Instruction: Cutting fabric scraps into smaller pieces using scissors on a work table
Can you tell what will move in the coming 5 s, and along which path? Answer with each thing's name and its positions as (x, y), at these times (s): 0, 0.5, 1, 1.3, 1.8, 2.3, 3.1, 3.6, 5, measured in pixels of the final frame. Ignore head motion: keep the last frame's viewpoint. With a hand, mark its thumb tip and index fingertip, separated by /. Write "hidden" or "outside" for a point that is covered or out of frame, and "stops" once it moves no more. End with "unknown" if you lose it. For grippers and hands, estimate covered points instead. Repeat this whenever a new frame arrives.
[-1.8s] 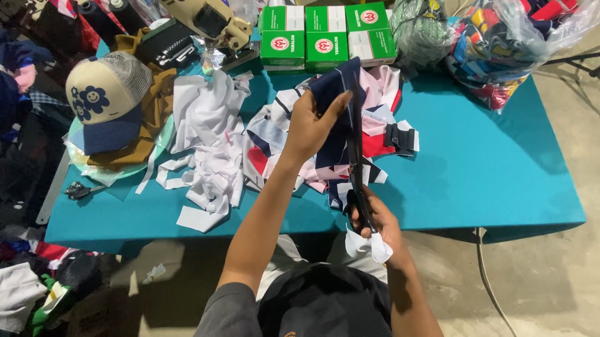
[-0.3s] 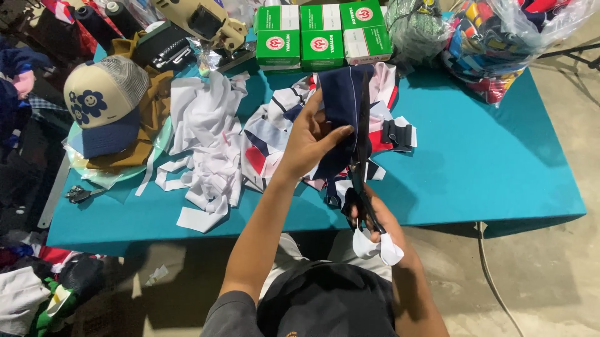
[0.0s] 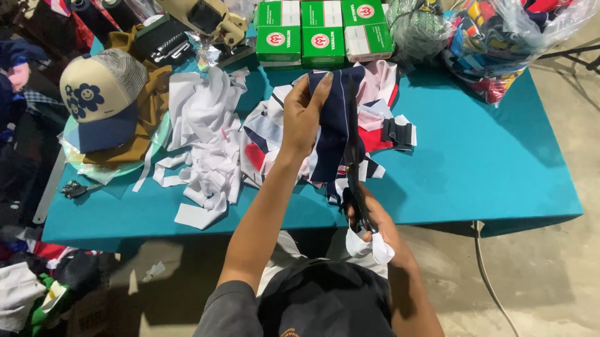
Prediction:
large black scissors with white-wrapped handle: (353, 173) (354, 173) (354, 170) (353, 168) (353, 169) (353, 168) (383, 204) (358, 206) (359, 204)
left hand: (330, 79)/(336, 81) (324, 72)/(334, 87) (321, 75)/(328, 68) (319, 70)/(324, 78) (318, 73)/(324, 76) (313, 78)/(324, 80) (321, 86)/(324, 87) (321, 88)/(326, 75) (326, 99)/(326, 83)
right hand: (364, 241)/(348, 205) (367, 238)/(351, 210) (357, 219)/(355, 182) (356, 220)/(356, 182) (354, 216)/(357, 182) (353, 218)/(362, 182) (407, 257)/(378, 216) (378, 256)/(358, 218) (384, 259)/(363, 210)

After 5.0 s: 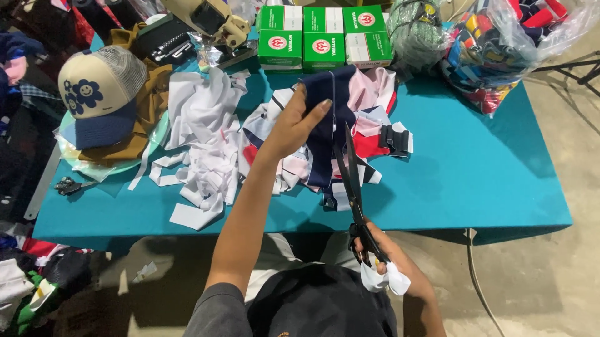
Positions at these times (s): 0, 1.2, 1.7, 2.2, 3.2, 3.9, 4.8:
large black scissors with white-wrapped handle: (356, 208) (356, 183) (347, 181) (344, 180) (341, 176) stops
navy fabric strip with white stitching: (327, 120) (337, 135) (332, 136) (330, 133) (328, 130) stops
left hand: (327, 104)/(327, 88) (337, 121)/(331, 106) (328, 95)/(331, 96) (317, 98)/(320, 96) (311, 94)/(316, 96) stops
right hand: (379, 263)/(359, 214) (367, 247)/(349, 218) (356, 249)/(341, 219) (349, 245)/(340, 205) (342, 230)/(346, 194) stops

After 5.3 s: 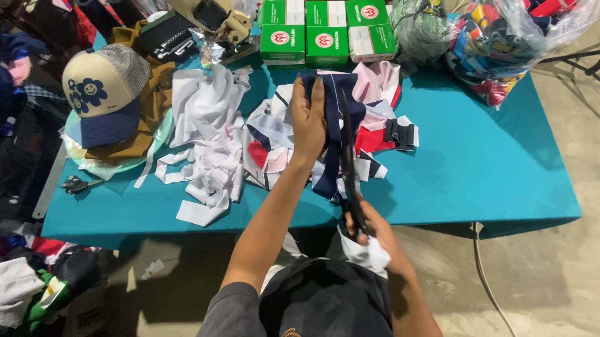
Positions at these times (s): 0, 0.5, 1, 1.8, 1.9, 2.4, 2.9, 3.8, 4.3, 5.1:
large black scissors with white-wrapped handle: (350, 176) (388, 196) (358, 204) (358, 212) (359, 213) (357, 207) (356, 192) (350, 187) (346, 181) (351, 173)
navy fabric strip with white stitching: (335, 126) (331, 110) (331, 120) (329, 117) (329, 117) (332, 120) (341, 131) (338, 137) (336, 135) (339, 114)
left hand: (317, 83)/(322, 84) (324, 50)/(340, 51) (324, 77)/(328, 90) (321, 79)/(314, 97) (322, 80)/(320, 96) (329, 94)/(336, 102) (349, 120)/(344, 104) (339, 110)/(332, 129) (340, 96)/(330, 129) (329, 83)/(332, 111)
right hand: (358, 236)/(351, 195) (411, 245)/(380, 214) (381, 254)/(350, 219) (384, 259)/(349, 229) (387, 261)/(353, 223) (384, 257)/(351, 223) (372, 243)/(351, 204) (363, 239)/(348, 195) (350, 237)/(345, 195) (353, 234)/(350, 190)

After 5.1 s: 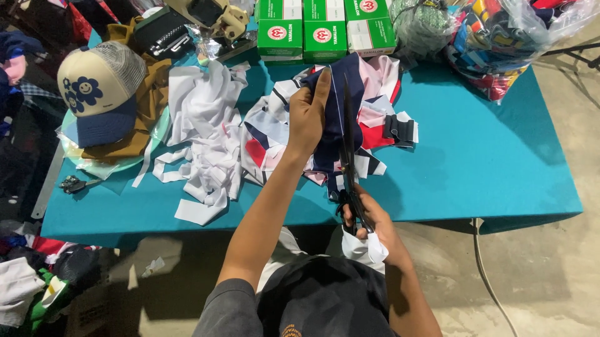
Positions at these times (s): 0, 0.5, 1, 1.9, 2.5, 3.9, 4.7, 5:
large black scissors with white-wrapped handle: (349, 171) (347, 166) (346, 164) (345, 163) (345, 163) (365, 206) (348, 175) (346, 148)
left hand: (325, 81)/(328, 109) (323, 72)/(328, 104) (320, 72)/(323, 107) (322, 74)/(321, 108) (318, 75)/(314, 113) (332, 73)/(306, 101) (335, 101)/(336, 110) (345, 82)/(338, 93)
right hand: (352, 233)/(348, 189) (349, 220)/(352, 184) (349, 218)/(354, 183) (348, 219)/(353, 184) (347, 218)/(353, 183) (391, 261)/(357, 211) (359, 233)/(338, 203) (348, 201)/(342, 174)

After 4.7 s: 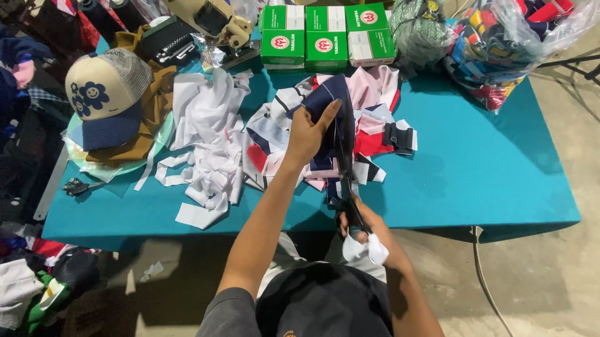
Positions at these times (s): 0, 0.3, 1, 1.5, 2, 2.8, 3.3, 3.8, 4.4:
large black scissors with white-wrapped handle: (346, 182) (345, 154) (348, 130) (350, 131) (348, 130) (348, 131) (349, 131) (355, 127) (361, 126)
navy fabric strip with white stitching: (331, 122) (331, 110) (335, 90) (335, 86) (335, 84) (335, 82) (335, 82) (344, 85) (354, 85)
left hand: (334, 109)/(335, 118) (344, 91)/(336, 101) (326, 43)/(312, 75) (321, 43)/(312, 74) (317, 43)/(312, 71) (318, 44)/(314, 74) (319, 45)/(311, 76) (342, 55)/(346, 76) (345, 63)/(349, 78)
right hand: (357, 239)/(336, 209) (346, 207)/(341, 181) (357, 175)/(350, 137) (360, 175)/(352, 136) (354, 176)/(351, 140) (353, 178)/(351, 137) (347, 175)/(353, 138) (357, 172)/(355, 130) (357, 170)/(356, 132)

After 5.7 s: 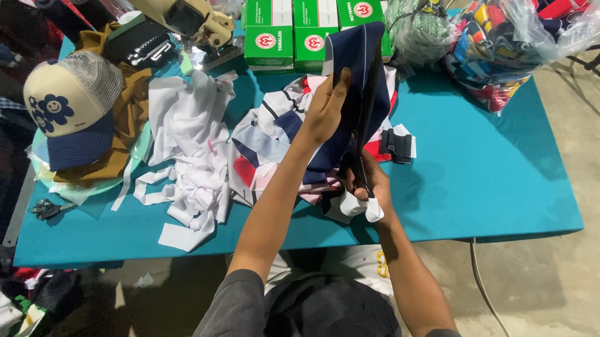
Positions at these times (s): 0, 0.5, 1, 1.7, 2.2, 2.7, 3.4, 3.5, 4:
large black scissors with white-wrapped handle: (360, 141) (360, 139) (361, 139) (348, 139) (332, 144) (348, 123) (342, 131) (342, 132) (349, 128)
navy fabric strip with white stitching: (352, 98) (354, 97) (356, 95) (343, 100) (284, 78) (293, 81) (292, 79) (293, 80) (303, 81)
left hand: (336, 83)/(355, 82) (335, 85)/(354, 83) (335, 86)/(354, 89) (336, 62)/(347, 66) (250, 31)/(250, 51) (275, 34)/(272, 66) (277, 41)/(283, 61) (276, 42)/(285, 48) (311, 50)/(308, 47)
right hand: (350, 193)/(354, 145) (348, 186)/(355, 147) (350, 189)/(355, 145) (353, 187)/(347, 149) (361, 196)/(339, 165) (384, 166)/(347, 135) (380, 178)/(348, 154) (377, 177)/(349, 163) (372, 179)/(351, 136)

